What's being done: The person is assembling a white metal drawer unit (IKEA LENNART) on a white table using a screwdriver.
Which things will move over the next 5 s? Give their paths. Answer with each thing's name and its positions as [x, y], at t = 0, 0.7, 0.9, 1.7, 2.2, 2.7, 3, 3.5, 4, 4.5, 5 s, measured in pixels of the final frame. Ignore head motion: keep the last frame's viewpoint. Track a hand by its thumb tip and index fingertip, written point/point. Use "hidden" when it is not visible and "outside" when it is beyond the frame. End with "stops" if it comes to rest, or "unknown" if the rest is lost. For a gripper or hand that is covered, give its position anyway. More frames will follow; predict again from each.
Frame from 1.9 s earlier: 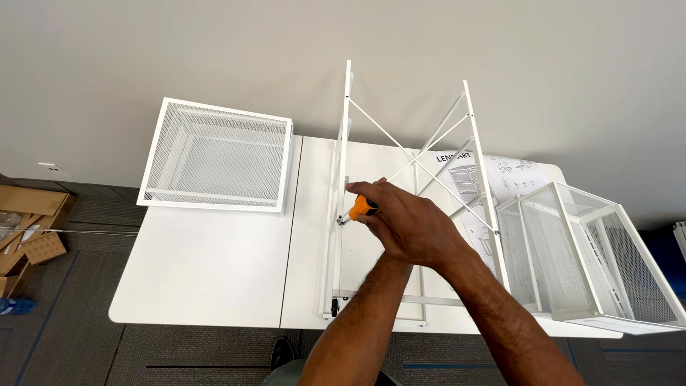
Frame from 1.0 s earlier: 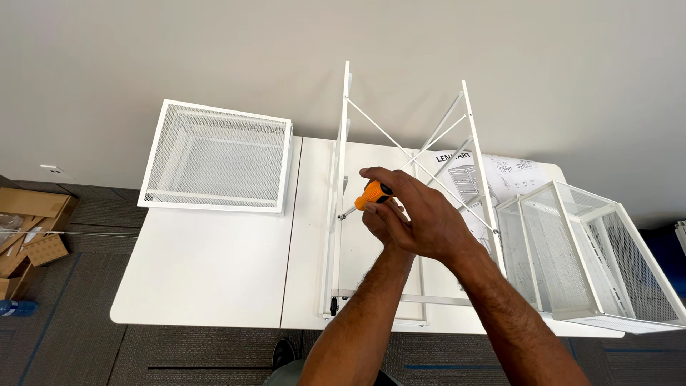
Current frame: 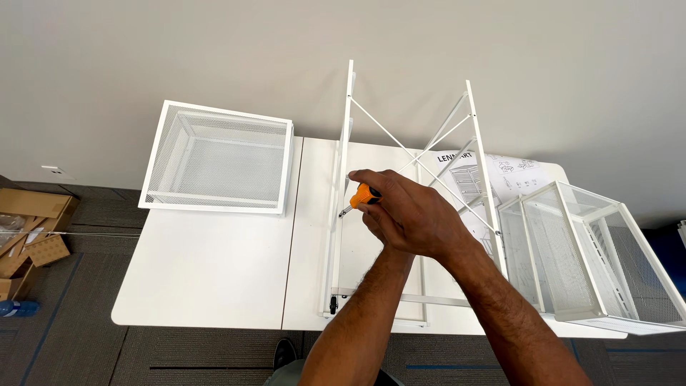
orange and black screwdriver: [360, 197] [353, 204] [350, 206] [355, 202] [357, 202] [355, 203] [354, 196] [352, 193] [358, 182] [350, 179] [353, 185]
left hand: [364, 201]/[377, 192] [360, 212]/[351, 186] [361, 215]/[344, 189] [358, 213]/[346, 189] [360, 202]/[379, 197] [358, 216]/[343, 190] [358, 221]/[343, 206] [372, 213]/[368, 211] [387, 193]/[393, 197] [387, 182]/[394, 184] [383, 187]/[391, 187]
right hand: [365, 208]/[352, 176] [359, 213]/[343, 182] [352, 215]/[336, 186] [358, 213]/[343, 183] [360, 211]/[347, 181] [357, 211]/[345, 183] [356, 203]/[345, 175] [351, 196]/[342, 166] [344, 180]/[368, 164] [347, 175]/[335, 165] [336, 169]/[358, 170]

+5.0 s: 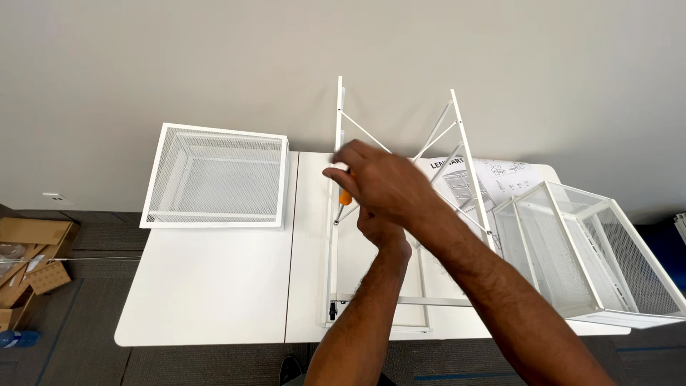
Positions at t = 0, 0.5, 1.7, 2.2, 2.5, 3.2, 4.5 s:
left hand: [377, 197]/[384, 196] [390, 204]/[399, 208] [395, 307]/[397, 297] [399, 309]/[393, 306] [398, 305]/[392, 303] [397, 306]/[398, 296] [395, 305]/[398, 295]
right hand: [327, 181]/[350, 180] [338, 186]/[343, 179] [337, 170]/[341, 174] [335, 171]/[365, 180] [335, 169]/[339, 171] [331, 182]/[327, 191] [343, 185]/[339, 172]

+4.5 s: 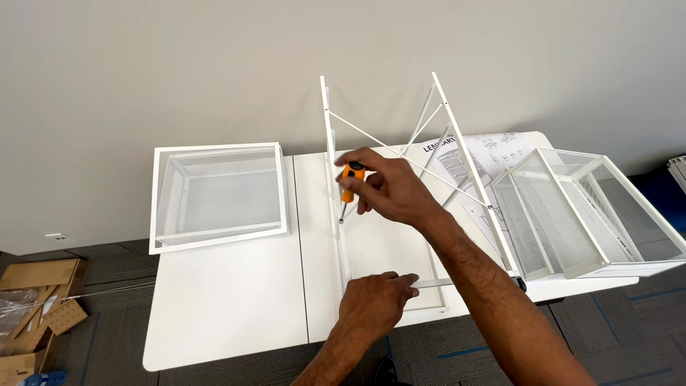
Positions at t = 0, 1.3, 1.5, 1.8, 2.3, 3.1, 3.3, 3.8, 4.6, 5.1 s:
right hand: [346, 182]/[340, 170] [334, 184]/[326, 163] [332, 178]/[341, 172] [345, 179]/[326, 171] [351, 179]/[326, 164] [338, 191]/[344, 177] [345, 185]/[344, 177] [341, 183]/[348, 174] [354, 183]/[334, 165] [349, 181]/[344, 168]

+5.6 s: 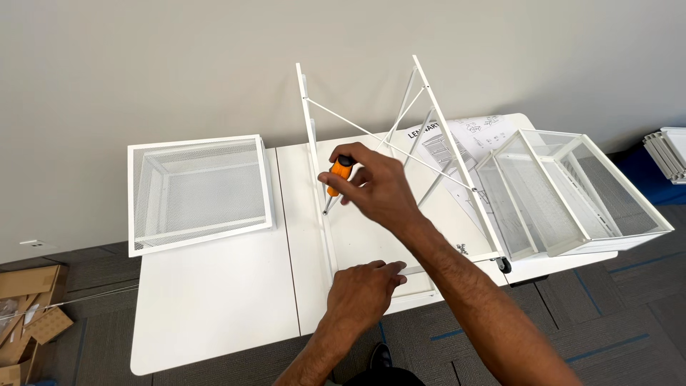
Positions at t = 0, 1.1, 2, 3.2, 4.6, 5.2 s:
orange and black screwdriver: [337, 180] [342, 180] [323, 187] [551, 298] [522, 271] [526, 280]
small metal screw: hidden hidden hidden [449, 255] [478, 289] [513, 292]
left hand: [400, 277]/[399, 267] [387, 279]/[388, 288] [395, 280]/[392, 280] [445, 259]/[448, 250] [473, 293]/[474, 288] [549, 311]/[539, 283]
right hand: [325, 178]/[331, 165] [326, 169]/[348, 159] [320, 192]/[315, 168] [574, 292]/[551, 289] [536, 270]/[535, 253] [545, 272]/[525, 265]

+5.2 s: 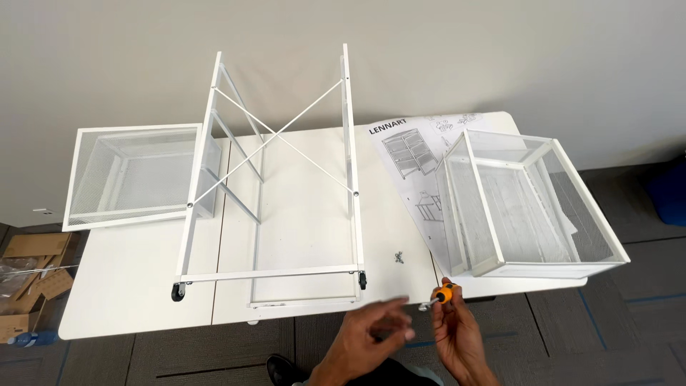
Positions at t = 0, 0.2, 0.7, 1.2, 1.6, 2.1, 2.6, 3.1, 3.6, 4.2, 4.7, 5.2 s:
orange and black screwdriver: [439, 296] [451, 282] [428, 223] [421, 191] [419, 119] [380, 38] [356, 36] [346, 39] [350, 32] [347, 33] [338, 33] [336, 33]
small metal screw: [422, 308] [438, 297] [413, 226] [400, 188] [368, 118] [343, 70] [338, 71] stops
left hand: [408, 334]/[409, 302] [387, 344]/[397, 324] [322, 123]/[317, 110] [348, 104]/[333, 106] [348, 108]/[331, 112] [354, 112]/[334, 106] stops
right hand: [459, 290]/[444, 280] [466, 275]/[448, 264] [446, 220]/[432, 210] [440, 190]/[432, 183] [436, 119]/[438, 115] [382, 31]/[397, 15] [353, 29]/[361, 12] [343, 34]/[344, 16] [339, 33]/[350, 22] [338, 20]/[339, 10] [337, 25]/[330, 7] [342, 20]/[326, 3]

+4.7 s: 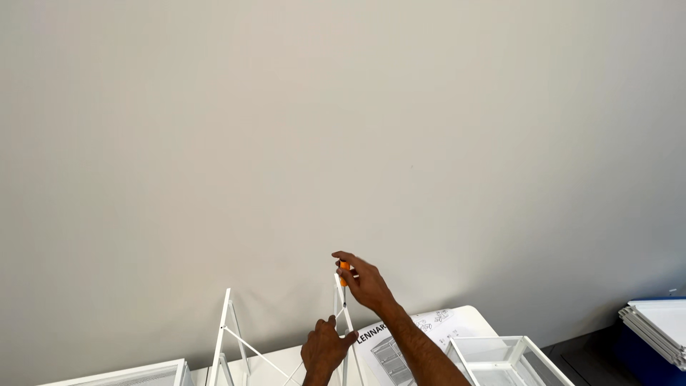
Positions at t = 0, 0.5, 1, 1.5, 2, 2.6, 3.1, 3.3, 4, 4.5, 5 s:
right hand: [343, 270]/[335, 257] [347, 267]/[333, 255] [350, 268]/[338, 254] [346, 269]/[340, 263] [340, 272]/[341, 271] [345, 271]/[338, 264] [349, 268]/[345, 267] [354, 267]/[342, 256] [342, 269]/[333, 256] [339, 269]/[344, 265] [348, 266]/[337, 257]

